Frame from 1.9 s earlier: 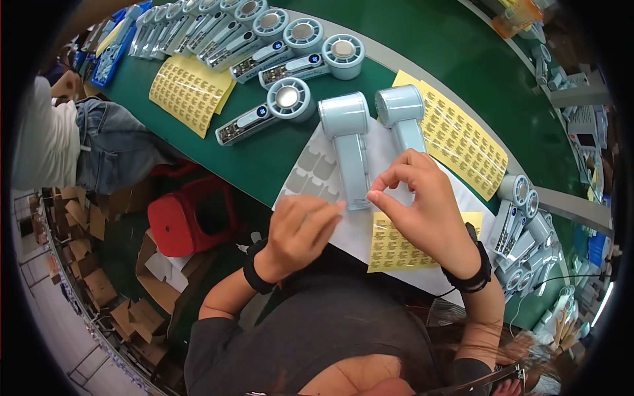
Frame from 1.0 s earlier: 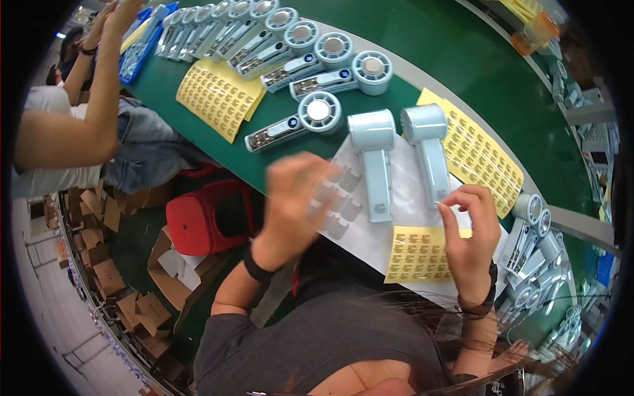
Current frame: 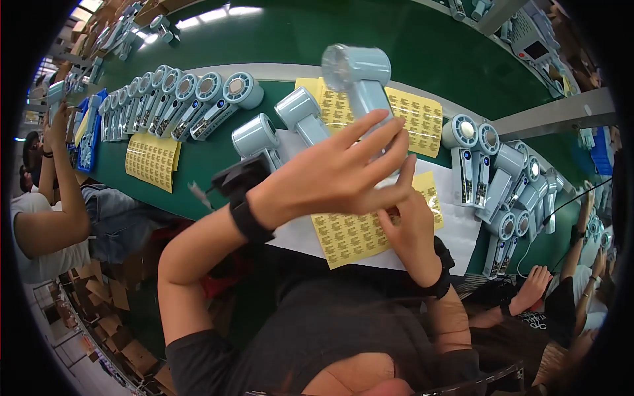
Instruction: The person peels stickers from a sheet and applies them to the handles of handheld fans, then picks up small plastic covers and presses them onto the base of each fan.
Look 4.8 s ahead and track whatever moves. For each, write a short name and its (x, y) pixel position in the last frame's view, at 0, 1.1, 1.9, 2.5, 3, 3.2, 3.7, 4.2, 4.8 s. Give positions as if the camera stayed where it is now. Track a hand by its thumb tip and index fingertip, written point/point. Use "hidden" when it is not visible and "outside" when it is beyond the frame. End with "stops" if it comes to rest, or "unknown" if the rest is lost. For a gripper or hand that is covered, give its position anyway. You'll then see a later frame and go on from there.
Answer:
light blue handheld fan: (369, 99) (368, 118) stops
light blue handheld fan: hidden hidden (206, 153) (206, 153) (171, 184) (389, 96) (415, 119) stops
left hand: (378, 168)/(400, 164) (367, 232)/(389, 200) (366, 213)/(391, 175) (284, 191)/(279, 159) (174, 205)/(139, 194) (379, 168)/(389, 157) (402, 175)/(418, 166) (387, 176)/(432, 175) unknown
right hand: (382, 209)/(388, 207) (420, 171)/(424, 169) (396, 153)/(400, 151) (441, 154)/(442, 151) (469, 181)/(471, 178) (481, 186)/(483, 184) (418, 211)/(423, 207) (420, 221)/(424, 218) (429, 158)/(432, 159)

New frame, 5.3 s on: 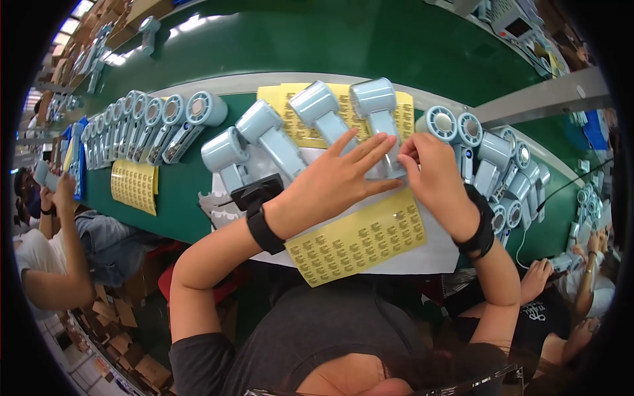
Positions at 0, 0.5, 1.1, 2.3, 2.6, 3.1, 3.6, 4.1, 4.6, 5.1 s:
left hand: (361, 179)/(402, 177) (341, 249)/(371, 231) (319, 240)/(329, 227) (260, 246)/(249, 235) (266, 247)/(235, 237) (267, 247)/(243, 240) (260, 251)/(256, 243) (334, 274)/(348, 239) (312, 276)/(319, 251) (169, 227)/(147, 222)
right hand: (401, 160)/(404, 158) (383, 222)/(389, 215) (406, 237)/(413, 232) (273, 245)/(276, 236) (253, 239)/(258, 233) (259, 237)/(265, 233) (321, 220)/(325, 216) (355, 217)/(358, 214) (372, 233)/(376, 230) (381, 218)/(384, 216)

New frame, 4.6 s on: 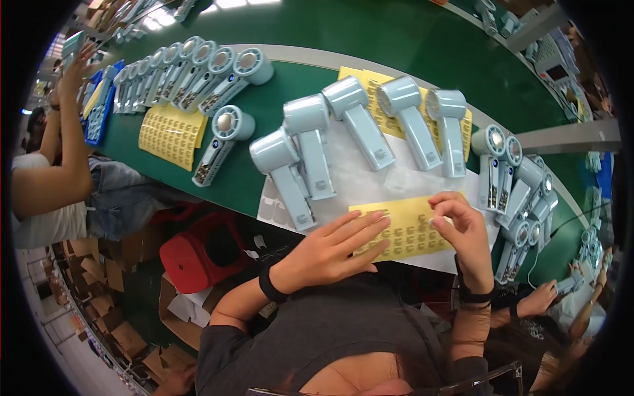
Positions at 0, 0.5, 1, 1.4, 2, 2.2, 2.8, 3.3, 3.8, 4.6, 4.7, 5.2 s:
light blue handheld fan: (283, 175) (283, 175) (283, 175) (283, 175) (283, 175) (283, 175) (283, 175) (283, 175) (283, 175) (283, 175) (292, 174) (252, 198)
light blue handheld fan: (221, 144) (223, 150) (403, 226) (403, 210) (407, 211) (406, 211) (404, 208) (406, 207) (409, 216) (409, 199) stops
yellow sticker sheet: (401, 228) (401, 228) (401, 228) (401, 228) (401, 228) (401, 228) (401, 228) (413, 228) (425, 234) (460, 242) stops
left hand: (361, 262)/(383, 235) (210, 184)/(186, 172) (374, 264)/(391, 271) (378, 259)/(391, 251) (377, 259)/(393, 248) (376, 260)/(394, 250) (370, 253)/(393, 252) (375, 255)/(400, 249) (376, 261)/(399, 256) (286, 224)/(274, 215) (270, 210)/(255, 198) (258, 216)/(258, 194)
right hand: (432, 226)/(434, 224) (443, 212)/(445, 212) (469, 230)/(469, 230) (415, 243)/(417, 241) (403, 251)/(406, 246) (402, 248)/(407, 244) (481, 210)/(484, 209) (438, 207)/(443, 204) (420, 247)/(425, 223) (336, 239)/(334, 218) (307, 223)/(308, 193) (288, 243)/(290, 222)

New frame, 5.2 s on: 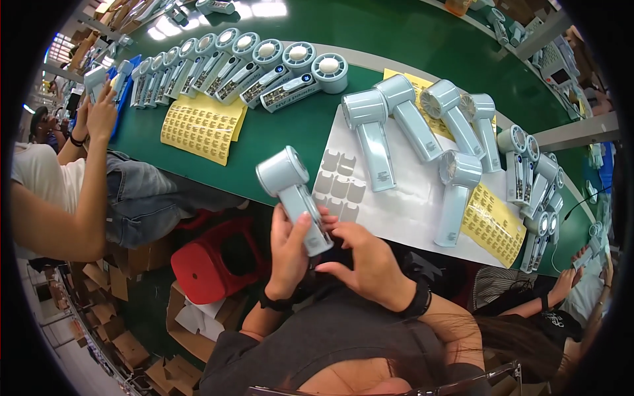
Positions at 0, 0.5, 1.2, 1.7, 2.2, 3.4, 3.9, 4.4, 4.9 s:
light blue handheld fan: (371, 137) (371, 137) (371, 137) (371, 137) (371, 137) (371, 137) (371, 137) (372, 122) (373, 116)
light blue handheld fan: (295, 198) (285, 177) (328, 192) (382, 222) (376, 165) (446, 97) (407, 26) (530, 86) (530, 86)
small grey plastic cover: hidden hidden hidden hidden (435, 230) (416, 167) hidden hidden hidden
left hand: (304, 216)/(298, 195) (295, 198)/(291, 172) (320, 201)/(307, 162) (359, 236)/(334, 171) (371, 206)/(387, 167) (401, 160)/(432, 123) (397, 49)/(416, 49) (378, 168)/(406, 164) (367, 158)/(397, 149)
right hand: (337, 243)/(344, 218) (361, 222)/(363, 208) (388, 235)/(413, 219) (372, 240)/(424, 167) (439, 233)/(465, 202) (424, 157)/(471, 132) (367, 202)/(370, 189) (356, 203)/(364, 188) (359, 206)/(368, 200)

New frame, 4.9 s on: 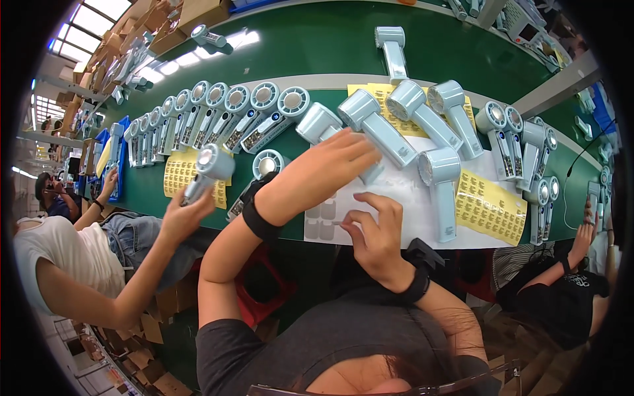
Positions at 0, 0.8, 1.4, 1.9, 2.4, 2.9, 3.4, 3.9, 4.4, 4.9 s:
light blue handheld fan: (337, 141) (362, 160) (365, 146) (360, 25) (405, 40) stops
light blue handheld fan: (375, 127) (375, 127) (375, 127) (375, 127) (394, 136) (380, 107) (335, 133) (376, 147) (388, 145) (398, 134)
small grey plastic cover: hidden hidden hidden (329, 189) (329, 189) (327, 189) (365, 187) (384, 181) stops
left hand: (347, 176)/(372, 161) (360, 192)/(376, 155) (359, 180)/(381, 144) (372, 57)/(393, 52) (391, 120)/(412, 103) (369, 137)/(381, 99) (337, 163)/(332, 123) (365, 181)/(386, 143) (369, 181)/(391, 146) (367, 176)/(389, 141)
right hand: (350, 222)/(355, 215) (385, 182)/(423, 163) (394, 168)/(430, 159) (343, 195)/(341, 181) (337, 195)/(339, 185) (333, 190)/(336, 177) (368, 189)/(378, 179) (391, 182)/(426, 144) (394, 180)/(433, 155) (395, 175)/(433, 156)

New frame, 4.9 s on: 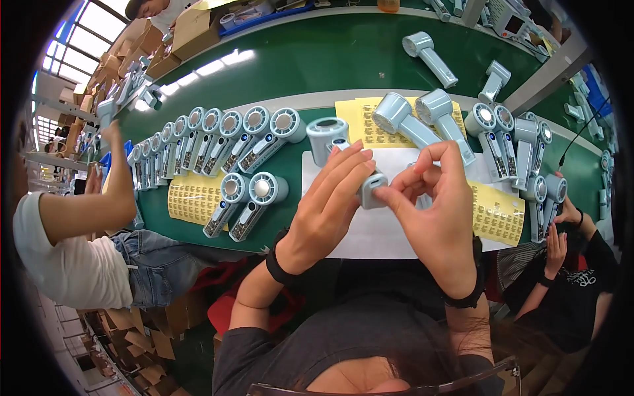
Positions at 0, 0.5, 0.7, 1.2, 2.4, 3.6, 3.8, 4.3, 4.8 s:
light blue handheld fan: (350, 163) (341, 36) (345, 45) (449, 48) stops
light blue handheld fan: (405, 122) (405, 122) (405, 122) (411, 120) (399, 147) (405, 148) (405, 145) (404, 140) (356, 43)
small grey plastic cover: hidden (324, 223) hidden hidden (416, 173) (418, 177) (421, 175) (426, 168) hidden
left hand: (355, 191)/(371, 157) (364, 64)/(375, 58) (357, 64)/(370, 56) (409, 143)/(432, 130) (378, 168)/(405, 137) (382, 171)/(411, 139) unknown
right hand: (380, 189)/(416, 167) (342, 225)/(336, 216) (333, 228)/(327, 218) (326, 231)/(332, 225) (420, 173)/(462, 153) unknown

